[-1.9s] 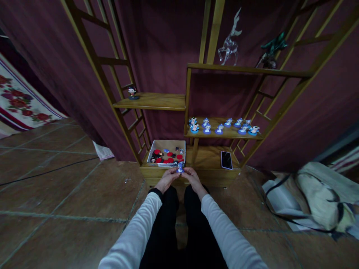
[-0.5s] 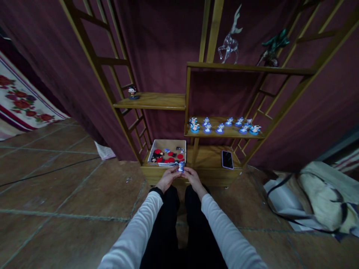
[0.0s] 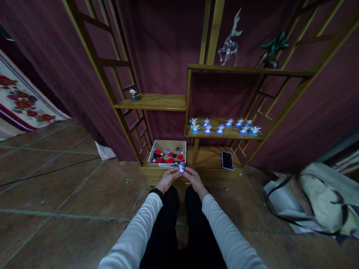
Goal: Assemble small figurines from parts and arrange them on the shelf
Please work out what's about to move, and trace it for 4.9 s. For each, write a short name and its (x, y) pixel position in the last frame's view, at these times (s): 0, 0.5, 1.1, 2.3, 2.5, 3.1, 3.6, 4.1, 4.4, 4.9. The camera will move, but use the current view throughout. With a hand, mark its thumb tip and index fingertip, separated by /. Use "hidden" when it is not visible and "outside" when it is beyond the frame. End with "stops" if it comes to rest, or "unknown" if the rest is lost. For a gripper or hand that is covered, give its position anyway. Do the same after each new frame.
small blue-and-white figurine on a round purple base: (182, 170) (182, 169) (182, 170) (213, 157) (229, 140) (220, 118) (232, 126) (232, 128) stops
right hand: (185, 173)/(184, 168) (183, 174)/(182, 168) (182, 173)/(182, 169) (213, 158)/(215, 152) (231, 141)/(233, 135) (220, 118)/(220, 114) (233, 127)/(232, 123) (232, 130)/(231, 125) (232, 130)/(230, 126) (244, 122)/(240, 119)

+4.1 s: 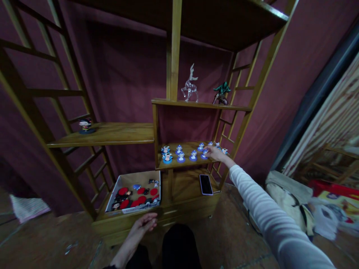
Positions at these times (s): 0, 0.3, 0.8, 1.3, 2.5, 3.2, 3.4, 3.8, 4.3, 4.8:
right hand: (205, 156)/(203, 151) (205, 156)/(203, 152) (214, 147)/(210, 145) (216, 152)/(211, 150) (216, 153)/(212, 152) (194, 157)/(189, 153) (194, 157)/(189, 153) (194, 157)/(188, 155) (204, 154)/(200, 151) (207, 155)/(202, 152)

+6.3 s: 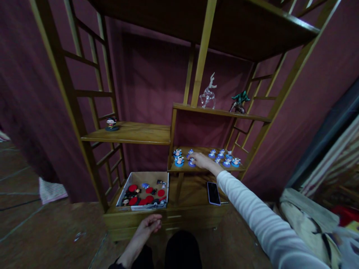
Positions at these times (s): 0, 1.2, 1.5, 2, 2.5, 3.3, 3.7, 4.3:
right hand: (193, 162)/(187, 160) (216, 142)/(212, 140) (216, 150)/(212, 147) (214, 155)/(210, 152) (219, 149)/(215, 146) (223, 153)/(219, 152) (231, 150)/(227, 150) (233, 145)/(227, 144)

